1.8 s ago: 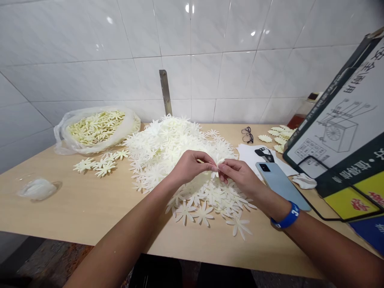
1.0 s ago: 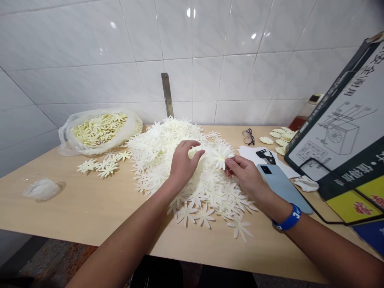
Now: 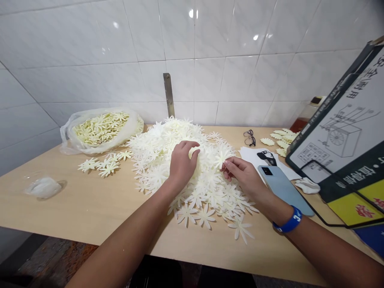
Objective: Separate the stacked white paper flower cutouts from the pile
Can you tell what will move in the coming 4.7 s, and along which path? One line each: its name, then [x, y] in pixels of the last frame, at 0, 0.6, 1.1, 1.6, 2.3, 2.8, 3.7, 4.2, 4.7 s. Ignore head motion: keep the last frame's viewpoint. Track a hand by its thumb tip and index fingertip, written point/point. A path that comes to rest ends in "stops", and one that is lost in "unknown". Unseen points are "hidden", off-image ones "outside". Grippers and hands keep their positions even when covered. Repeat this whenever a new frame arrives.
stack of white paper flower cutouts: [220, 158] [220, 169] [221, 169] [221, 169] [221, 160] [222, 159] [219, 171] [224, 158] [226, 156]
left hand: [200, 150]/[202, 148] [221, 166]/[223, 166] [221, 166]/[224, 166] [222, 165]/[224, 167] [207, 149]/[205, 153] [204, 150]/[202, 148] [224, 167]/[219, 169] [207, 148]/[203, 149] [207, 151]/[209, 151]
right hand: [224, 161]/[223, 171] [222, 166]/[223, 176] [223, 167]/[223, 176] [223, 167]/[223, 176] [225, 165]/[223, 174] [225, 163]/[223, 171] [222, 168]/[224, 179] [229, 161]/[229, 171] [229, 159]/[230, 169]

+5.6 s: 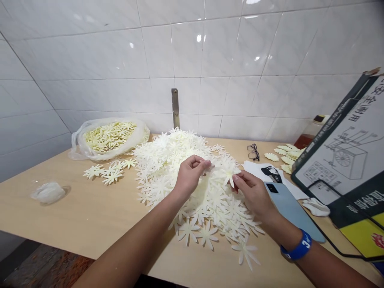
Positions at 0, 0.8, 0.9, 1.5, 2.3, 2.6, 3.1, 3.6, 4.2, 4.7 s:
left hand: [213, 163]/[208, 166] [216, 168]/[217, 171] [208, 161]/[207, 165] [208, 172]/[209, 175] [207, 161]/[208, 163] [197, 162]/[198, 157] [219, 171]/[218, 165] [205, 159]/[202, 164] [215, 170]/[217, 164] [211, 162]/[208, 166]

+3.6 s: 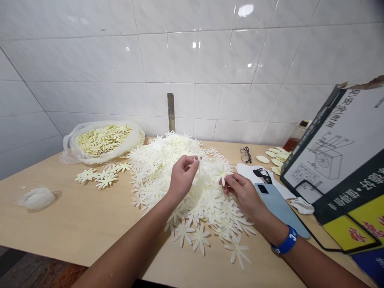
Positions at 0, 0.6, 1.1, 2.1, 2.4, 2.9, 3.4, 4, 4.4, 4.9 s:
stack of white paper flower cutouts: [221, 174] [221, 178] [222, 178] [222, 186] [222, 181] [221, 177] [224, 180] [219, 186] [220, 190] [217, 184]
left hand: [200, 162]/[197, 166] [209, 172]/[210, 166] [204, 164]/[202, 168] [223, 185]/[223, 185] [215, 174]/[216, 175] [203, 162]/[201, 168] [212, 171]/[210, 173] [218, 178]/[219, 182] [222, 184]/[221, 186] [215, 175]/[217, 177]
right hand: [226, 175]/[224, 186] [224, 176]/[227, 190] [224, 177]/[225, 190] [223, 182]/[225, 193] [224, 180]/[225, 190] [225, 178]/[225, 187] [225, 178]/[230, 190] [222, 183]/[229, 199] [221, 183]/[226, 196] [221, 182]/[226, 195]

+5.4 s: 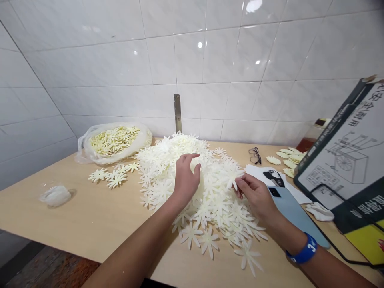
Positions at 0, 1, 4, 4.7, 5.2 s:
stack of cream paper flower cutouts: [116, 176] [116, 176] [101, 175] [229, 182] [231, 178]
left hand: [201, 164]/[203, 158] [216, 174]/[216, 174] [117, 166]/[123, 164] [228, 185]/[232, 180] [222, 177]/[229, 178]
right hand: [235, 178]/[238, 191] [236, 177]/[235, 186] [231, 187]/[228, 181] [233, 185]/[228, 189] [230, 182]/[229, 188]

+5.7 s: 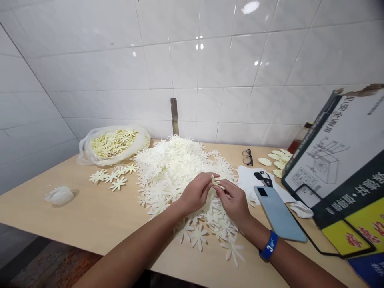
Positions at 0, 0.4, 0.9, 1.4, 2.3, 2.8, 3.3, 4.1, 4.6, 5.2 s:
stack of cream paper flower cutouts: [215, 183] [213, 180] [215, 186] [215, 183] [217, 181] [219, 176] [217, 177] [213, 182] [213, 179] [213, 182]
left hand: [210, 184]/[219, 176] [208, 182]/[215, 173] [210, 186]/[218, 181] [211, 183]/[211, 175] [215, 188]/[217, 182] [196, 167]/[195, 167] [200, 172]/[202, 173] [205, 173]/[206, 175] [199, 170]/[196, 161] [201, 173]/[207, 169]
right hand: [216, 186]/[212, 188] [216, 186]/[213, 178] [215, 188]/[210, 189] [216, 186]/[218, 193] [215, 182]/[213, 188] [218, 180]/[217, 188] [218, 180]/[216, 189] [215, 183]/[216, 195] [215, 182]/[215, 191] [215, 182]/[215, 192]

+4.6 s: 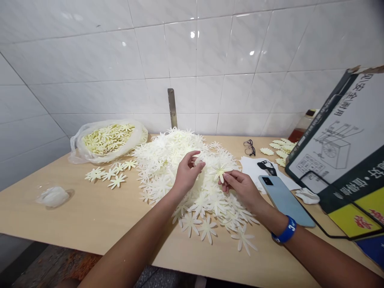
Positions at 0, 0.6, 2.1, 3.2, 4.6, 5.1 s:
stack of cream paper flower cutouts: [220, 170] [220, 174] [225, 168] [227, 167] [223, 179] [224, 184]
left hand: [205, 162]/[200, 153] [208, 165]/[213, 160] [202, 169]/[204, 163] [203, 159]/[205, 160] [219, 177]/[227, 171] [226, 190]/[224, 180]
right hand: [223, 173]/[221, 183] [223, 173]/[222, 184] [226, 172]/[225, 177] [229, 170]/[228, 175] [223, 175]/[229, 185] [221, 176]/[229, 188]

